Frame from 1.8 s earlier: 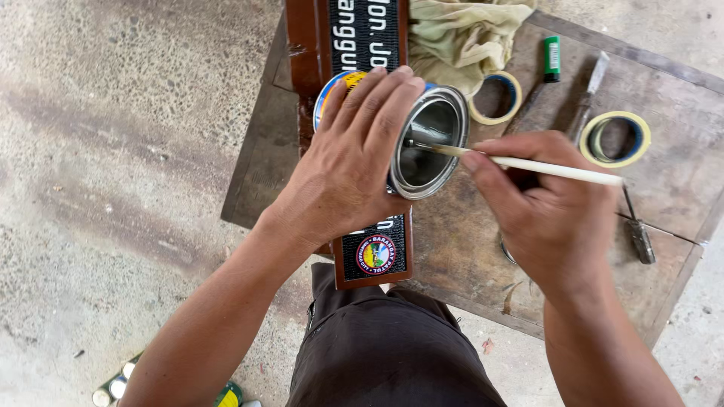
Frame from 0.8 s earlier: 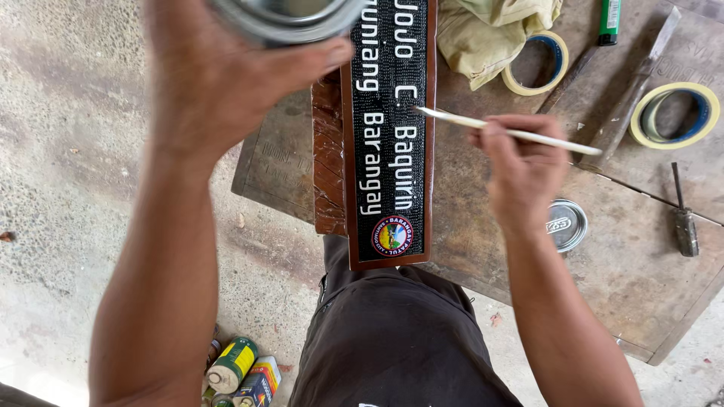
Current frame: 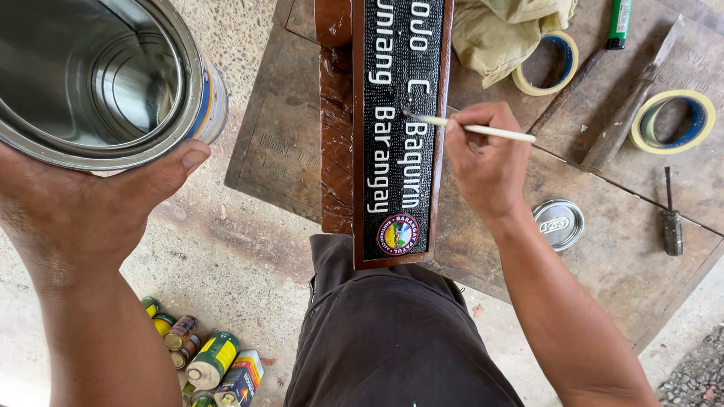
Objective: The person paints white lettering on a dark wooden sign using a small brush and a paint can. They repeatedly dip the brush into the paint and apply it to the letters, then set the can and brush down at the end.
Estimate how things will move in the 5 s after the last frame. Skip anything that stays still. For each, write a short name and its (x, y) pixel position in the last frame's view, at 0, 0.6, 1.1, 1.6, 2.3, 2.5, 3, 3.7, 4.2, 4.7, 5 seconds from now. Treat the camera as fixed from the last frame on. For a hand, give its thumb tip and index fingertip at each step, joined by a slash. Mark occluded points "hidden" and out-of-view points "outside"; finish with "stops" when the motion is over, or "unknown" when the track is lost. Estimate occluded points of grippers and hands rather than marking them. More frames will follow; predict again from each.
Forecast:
open metal paint can with blue and yellow label: (107, 81) (129, 77) (158, 81) (397, 96) (513, 98) (505, 52) (145, 53) (97, 145) (98, 145) (121, 141) (349, 130)
small paintbrush with cream handle: (468, 127) (485, 117) (464, 113) (636, 143) (705, 142) (685, 120) (487, 112) (485, 93) (487, 95) (444, 151) (624, 154)
left hand: (185, 163)/(37, 100) (219, 165)/(24, 81) (249, 169)/(49, 58) (405, 174)/(368, 21) (506, 175)/(543, 7) (511, 133)/outside (219, 129)/(57, 34) (159, 212)/(28, 179) (177, 212)/(11, 176) (215, 211)/(10, 158) (377, 202)/(297, 78)
right hand: (452, 116)/(463, 121) (471, 102)/(483, 102) (445, 109)/(456, 106) (661, 144)/(666, 141) (719, 131)/(723, 137) outside (482, 99)/(491, 97) (470, 85)/(482, 83) (475, 82)/(488, 81) (430, 149)/(440, 147) (613, 150)/(630, 149)

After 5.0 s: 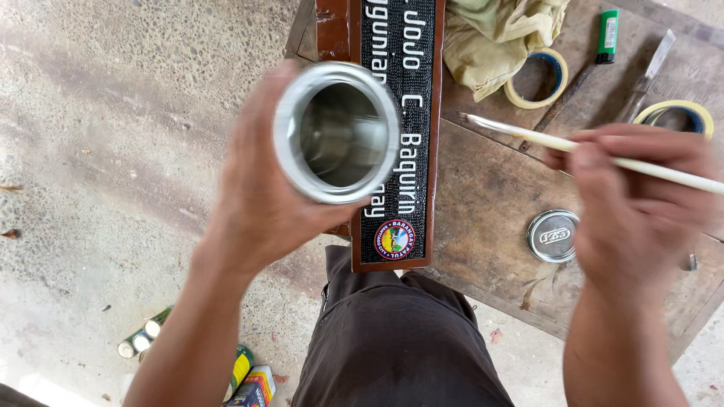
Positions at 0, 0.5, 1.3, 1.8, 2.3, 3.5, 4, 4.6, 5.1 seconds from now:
open metal paint can with blue and yellow label: (335, 133) (481, 144) (332, 27) (135, 105) (135, 120) (325, 126) (481, 144) (478, 65) (127, 213)
small paintbrush with cream handle: (594, 154) (564, 173) (535, 158) (466, 146) (449, 149) (591, 175) (573, 181) (682, 137) (481, 113)
left hand: (367, 202)/(283, 85) (471, 212)/(520, 100) (361, 98)/outside (193, 172)/(62, 97) (199, 181)/(61, 111) (360, 200)/(274, 74) (470, 215)/(516, 100) (486, 138)/outside (181, 246)/(109, 224)
right hand: (584, 150)/(599, 148) (523, 168)/(539, 159) (528, 152)/(537, 149) (453, 138)/(462, 134) (438, 142)/(446, 142) (558, 159)/(572, 158) (539, 171)/(554, 167) (723, 142)/(723, 158) (471, 101)/(478, 100)

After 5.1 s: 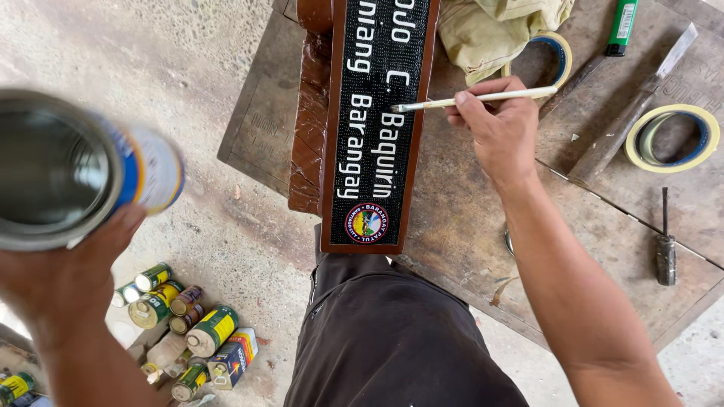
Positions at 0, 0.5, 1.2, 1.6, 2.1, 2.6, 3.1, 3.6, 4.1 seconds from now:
open metal paint can with blue and yellow label: (81, 170) (93, 249) (217, 170) (424, 137) (460, 126) (253, 20) (121, 93) (124, 98) (130, 86)
small paintbrush with cream handle: (473, 99) (480, 61) (557, 122) (578, 197) (660, 178) (524, 150) (472, 141) (466, 122) (463, 142)
left hand: (139, 208)/(63, 178) (132, 272)/(37, 270) (288, 235)/(143, 143) (436, 204)/(446, 88) (474, 192)/(462, 48) (316, 100)/outside (172, 158)/(84, 109) (175, 161)/(99, 110) (208, 166)/(56, 77)
right hand: (464, 85)/(472, 85) (461, 57)/(473, 54) (525, 112)/(542, 110) (523, 189)/(550, 177) (657, 167)/(666, 169) (514, 141)/(527, 140) (454, 130)/(462, 134) (449, 113)/(462, 118) (446, 127)/(453, 130)

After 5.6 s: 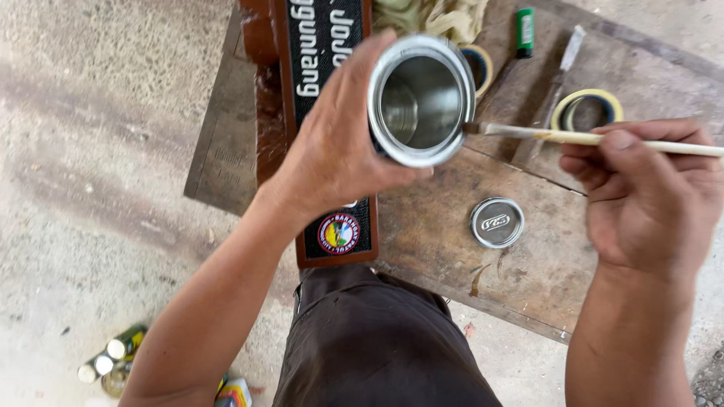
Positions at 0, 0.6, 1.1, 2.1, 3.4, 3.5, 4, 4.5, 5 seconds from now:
open metal paint can with blue and yellow label: (413, 104) (102, 134) (98, 162) (292, 133) (270, 67) (152, 80) (64, 175) stops
small paintbrush with cream handle: (597, 139) (428, 153) (410, 122) (518, 174) (509, 156) (451, 152) (425, 132) (431, 139) (418, 140)
left hand: (431, 173)/(388, 33) (175, 195)/(31, 148) (171, 226)/(20, 184) (337, 196)/(233, 74) (306, 126)/(222, 25) (230, 136)/(141, 65) (105, 215)/(76, 200) (121, 212)/(62, 185) (121, 215)/(61, 189)
right hand: (625, 137)/(632, 145) (416, 149)/(426, 144) (394, 121)/(402, 121) (505, 169)/(523, 165) (506, 158)/(513, 156) (444, 151)/(452, 145) (411, 133)/(421, 127) (415, 136)/(427, 131) (398, 137)/(413, 137)

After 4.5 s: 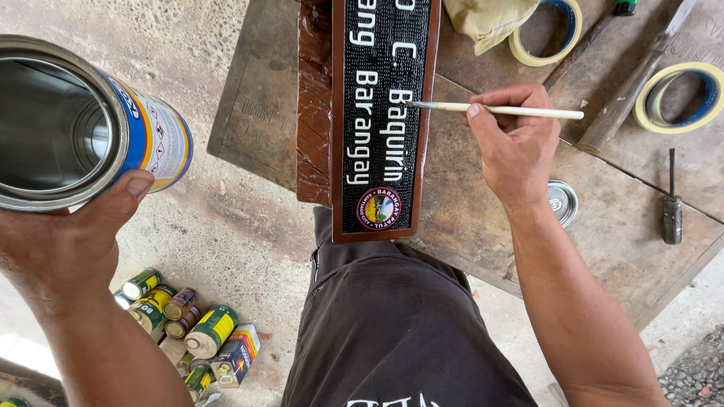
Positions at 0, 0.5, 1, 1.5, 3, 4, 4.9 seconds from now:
open metal paint can with blue and yellow label: (88, 127) (85, 130) (87, 130) (177, 109) outside (90, 63) (85, 68)
small paintbrush with cream handle: (493, 110) (480, 110) (461, 112) (511, 103) (495, 130) (474, 113) (468, 111)
left hand: (148, 174)/(81, 139) (148, 177)/(80, 143) (150, 187)/(83, 162) (274, 186)/(76, 89) (232, 80)/outside (154, 149)/(27, 90) (159, 156)/outside
right hand: (474, 105)/(489, 100) (457, 104)/(474, 106) (442, 109)/(450, 106) (494, 98)/(506, 92) (487, 123)/(497, 120) (459, 110)/(470, 106) (444, 107)/(453, 104)

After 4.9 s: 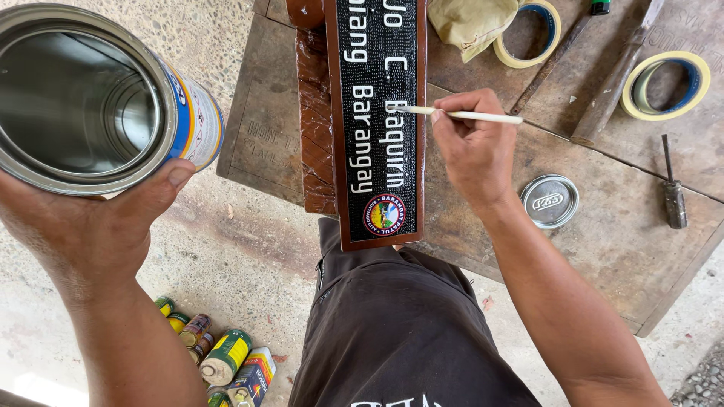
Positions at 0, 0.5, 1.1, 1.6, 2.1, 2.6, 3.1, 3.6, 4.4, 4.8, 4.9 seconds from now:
open metal paint can with blue and yellow label: (107, 102) (353, 116) (512, 132) (549, 80) (284, 47) (93, 129) (101, 130) (101, 129) (115, 123) (353, 86) (387, 86)
small paintbrush with cream handle: (462, 114) (610, 137) (673, 164) (719, 128) (548, 149) (464, 136) (444, 144) (461, 125) (451, 129) (600, 108) (610, 119)
left hand: (175, 178)/(33, 117) (388, 187)/(306, 60) (506, 202)/(552, 68) (535, 166)/outside (327, 113)/outside (148, 185)/(57, 158) (160, 191)/(42, 150) (157, 192)/(32, 154) (211, 199)/(20, 155) (382, 161)/(301, 26) (405, 163)/(349, 19)
right hand: (438, 113)/(447, 110) (655, 139)/(665, 133) (614, 150)/(627, 146) outside (536, 145)/(547, 145) (450, 138)/(461, 128) (427, 143)/(435, 140) (439, 127)/(449, 121) (431, 134)/(439, 128) (640, 121)/(649, 115) (649, 128)/(658, 117)

